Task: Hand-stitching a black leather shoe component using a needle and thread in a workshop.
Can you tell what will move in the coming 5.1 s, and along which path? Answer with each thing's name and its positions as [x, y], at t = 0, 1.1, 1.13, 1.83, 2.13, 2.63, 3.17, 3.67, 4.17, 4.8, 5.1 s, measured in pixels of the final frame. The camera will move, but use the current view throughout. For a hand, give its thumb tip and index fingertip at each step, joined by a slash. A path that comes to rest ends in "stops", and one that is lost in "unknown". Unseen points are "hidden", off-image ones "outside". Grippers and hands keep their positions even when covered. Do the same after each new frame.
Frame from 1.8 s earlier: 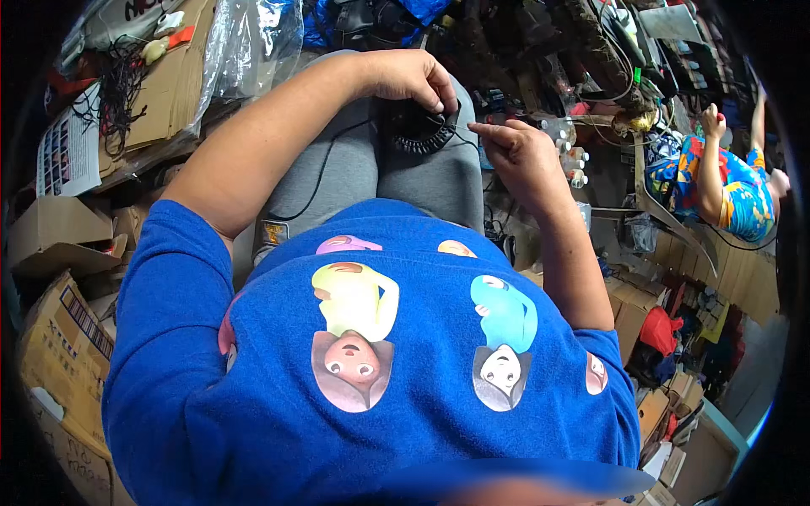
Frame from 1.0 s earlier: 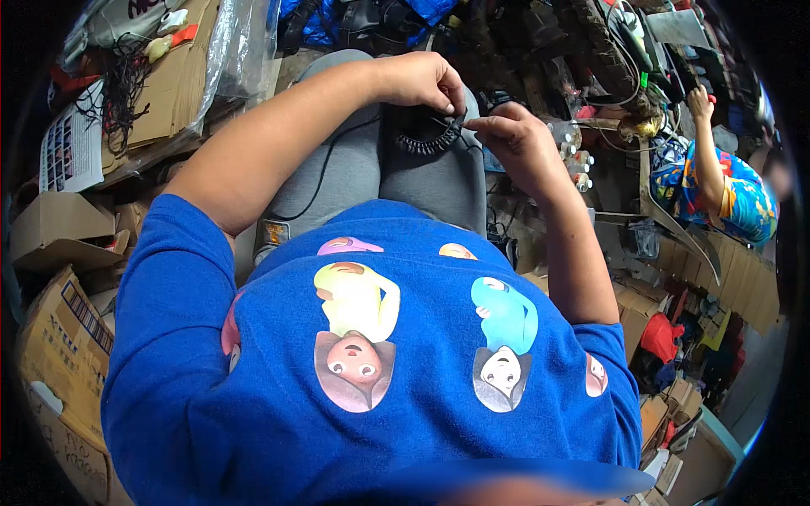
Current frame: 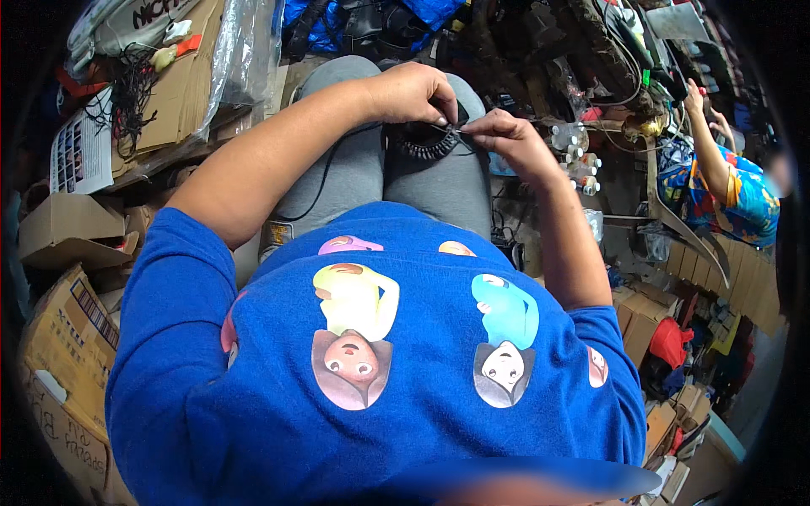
black leather shoe: [421, 135] [436, 128] [436, 128] [434, 128] [438, 133] [438, 133] [441, 123] [448, 125] [429, 118] stops
black stitching thread: [464, 144] [450, 131] [451, 132] [452, 135] [453, 135] [451, 135] [462, 139] [475, 140] [451, 135] [450, 134] [444, 124]
left hand: [437, 126]/[449, 121] [411, 121]/[423, 113] [413, 122]/[427, 115] [419, 128]/[434, 126] [427, 132]/[438, 128] [437, 133]/[433, 124] [426, 125]/[427, 120] [432, 127]/[435, 124] [363, 118]/[375, 117] [383, 145]/[376, 135] unknown
right hand: [475, 142]/[463, 131] [471, 165]/[459, 139] [473, 162]/[460, 138] [478, 149]/[460, 134] [473, 150]/[458, 133] [459, 139]/[456, 129] [477, 145]/[477, 135] [503, 124]/[506, 120] [501, 147]/[502, 144] [492, 155]/[480, 149] [587, 233]/[587, 225]

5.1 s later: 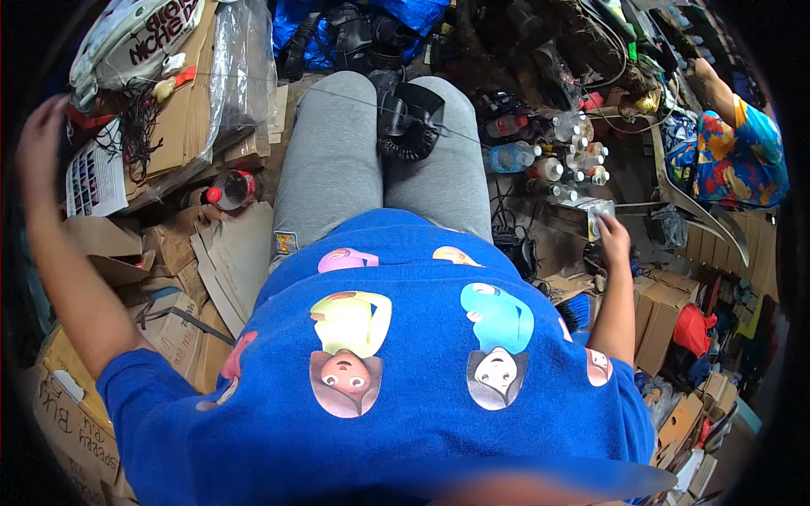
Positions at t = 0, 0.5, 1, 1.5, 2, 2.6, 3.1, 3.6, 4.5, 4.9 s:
black leather shoe: [410, 121] [416, 139] [413, 139] [410, 143] [409, 143] [406, 146] [413, 127] stops
black stitching thread: [443, 128] [458, 136] [448, 134] [445, 142] [434, 140] [435, 136] [443, 142] [445, 115] [458, 136] [450, 139]
right hand: [597, 222]/[597, 214] [490, 143]/[482, 127] [457, 136]/[456, 125] [459, 152]/[452, 141] [458, 142]/[446, 139] [451, 146]/[445, 137] [456, 157]/[459, 150] [525, 80]/[515, 102] [495, 98]/[484, 103] [459, 145]/[480, 153]

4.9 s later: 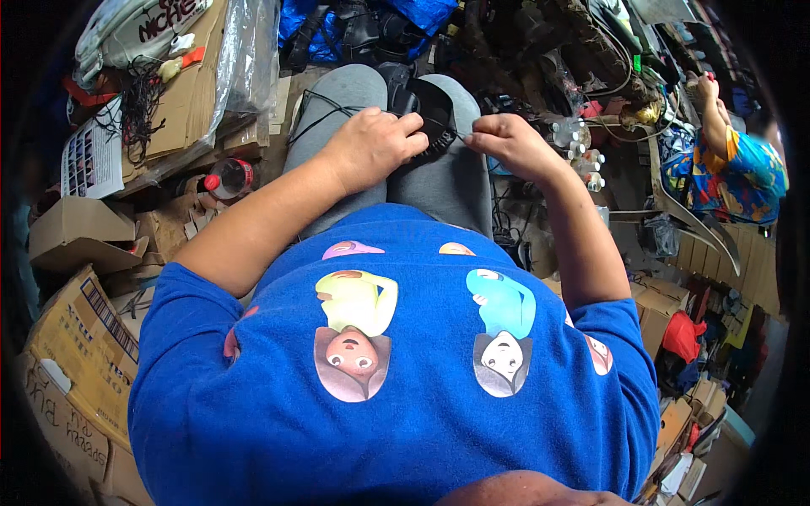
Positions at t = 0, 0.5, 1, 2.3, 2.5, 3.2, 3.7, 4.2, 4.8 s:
black leather shoe: [430, 119] [429, 116] [422, 134] stops
left hand: [404, 151]/[413, 143] [409, 161]/[412, 142] [444, 121]/[440, 112] [438, 124]/[452, 119] stops
right hand: [467, 143]/[486, 152] [516, 146]/[523, 165] [488, 146]/[471, 128] [483, 137]/[464, 125] [476, 135]/[461, 126] [473, 139]/[462, 127] [472, 135]/[461, 124] [476, 131]/[465, 128] [475, 128]/[465, 124]

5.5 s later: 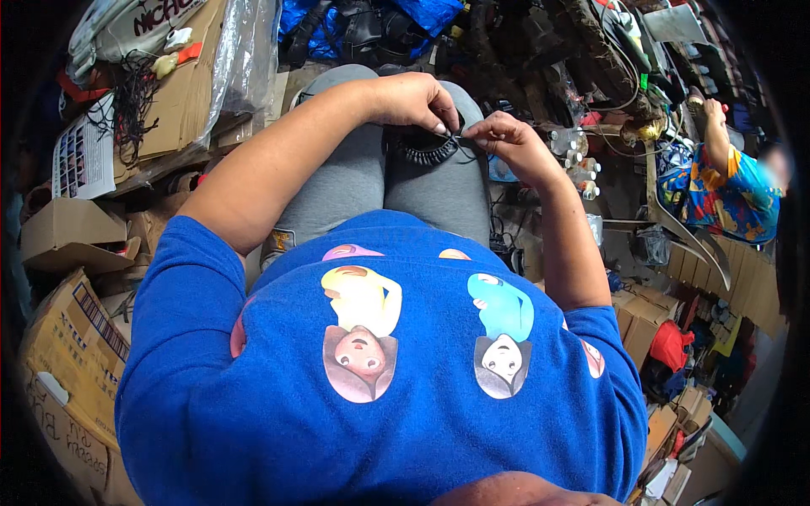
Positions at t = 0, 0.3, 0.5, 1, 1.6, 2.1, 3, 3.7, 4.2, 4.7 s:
black stitching thread: [466, 151] [464, 151] [465, 150] [461, 151] [458, 146] [444, 145] stops
metal sewing needle: hidden hidden [445, 137] hidden hidden [422, 138] [438, 145] [443, 147] hidden hidden
left hand: [440, 134]/[452, 130] [439, 134]/[451, 128] [439, 134]/[451, 129] [438, 133]/[452, 129] [423, 144]/[427, 124] [390, 142]/[408, 132] [413, 141]/[426, 137] [419, 142]/[428, 140] stops
right hand: [478, 142]/[467, 136] [476, 146]/[463, 138] [476, 145]/[464, 137] [473, 153]/[462, 145] [469, 151]/[461, 136] [471, 171]/[455, 153] [484, 163]/[458, 147] [473, 160]/[455, 149] stops

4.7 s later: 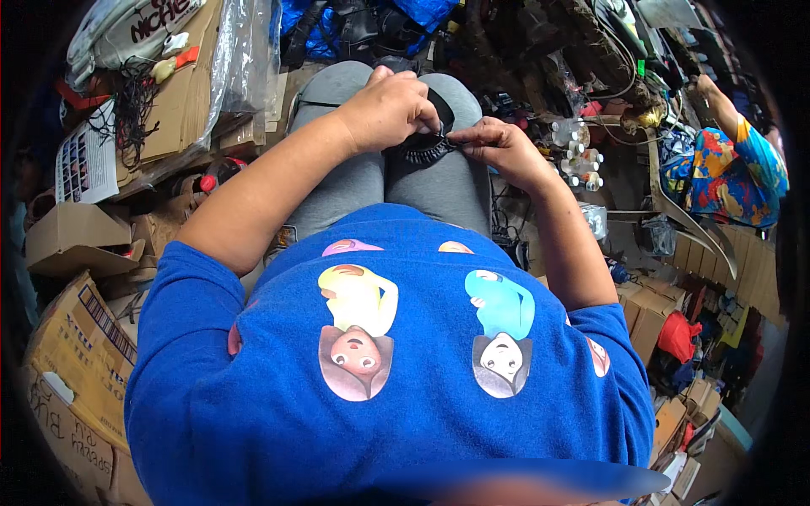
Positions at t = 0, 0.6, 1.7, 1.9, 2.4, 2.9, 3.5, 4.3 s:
left hand: [421, 132]/[431, 128] [410, 124]/[422, 124] [415, 131]/[425, 130] [413, 137]/[422, 135] [411, 137]/[418, 133] [404, 134]/[416, 125] [401, 135]/[418, 130] [411, 123]/[424, 120]
right hand: [467, 154]/[451, 137] [483, 147]/[457, 136] [471, 149]/[453, 136] [469, 154]/[452, 139] [467, 153]/[452, 136] [463, 154]/[454, 135] [464, 154]/[455, 137] [465, 142]/[456, 130]

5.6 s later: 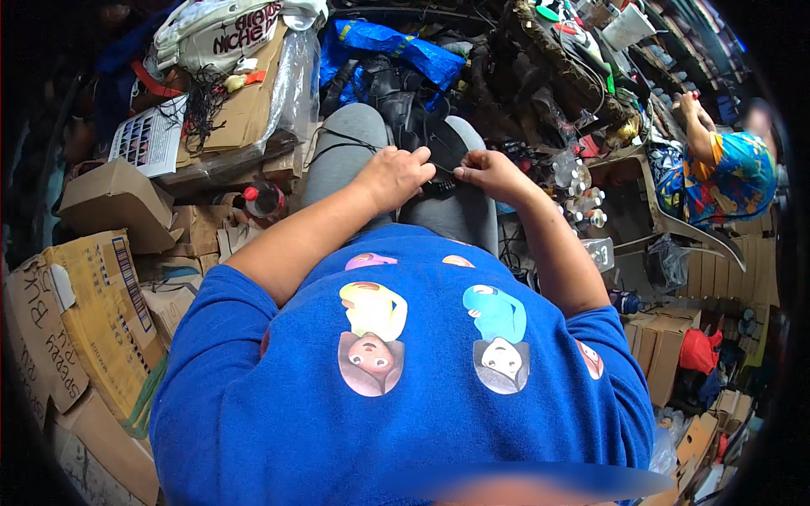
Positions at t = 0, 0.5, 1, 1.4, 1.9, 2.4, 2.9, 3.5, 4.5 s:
black stitching thread: [445, 173] [421, 154] [428, 150] [455, 173] [455, 174] [454, 173] [456, 172] [465, 170] [475, 178]
metal sewing needle: hidden hidden [432, 171] [452, 170] [445, 166] [451, 168] [444, 168] [444, 165] hidden
left hand: [416, 190]/[420, 178] [369, 137]/[367, 130] [407, 170]/[419, 163] [426, 171]/[437, 165] [423, 162]/[435, 160] [432, 163]/[443, 161] [433, 171]/[435, 159] [428, 164]/[426, 161] [440, 168]/[441, 164]
right hand: [453, 171]/[460, 175] [460, 168]/[468, 160] [471, 191]/[461, 174] [476, 190]/[462, 174] [479, 181]/[462, 171] [475, 182]/[460, 170] [465, 179]/[459, 168] [478, 176]/[481, 174] [487, 205]/[492, 199]

